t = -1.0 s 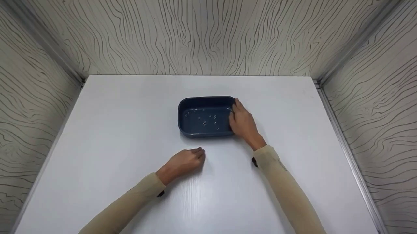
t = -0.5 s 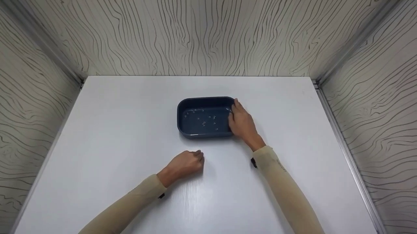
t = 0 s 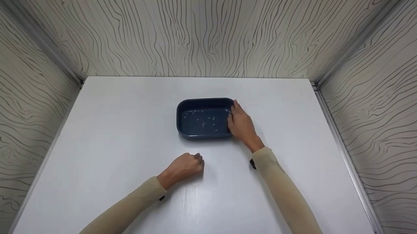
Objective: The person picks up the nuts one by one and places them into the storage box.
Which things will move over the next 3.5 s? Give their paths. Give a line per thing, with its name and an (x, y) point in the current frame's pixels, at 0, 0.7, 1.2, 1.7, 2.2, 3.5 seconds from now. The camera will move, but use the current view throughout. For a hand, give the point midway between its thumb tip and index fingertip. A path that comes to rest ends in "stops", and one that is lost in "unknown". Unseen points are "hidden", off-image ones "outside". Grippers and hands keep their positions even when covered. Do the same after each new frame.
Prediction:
left hand: (202, 166) (203, 164) (205, 160) (204, 155) (203, 147) (200, 124)

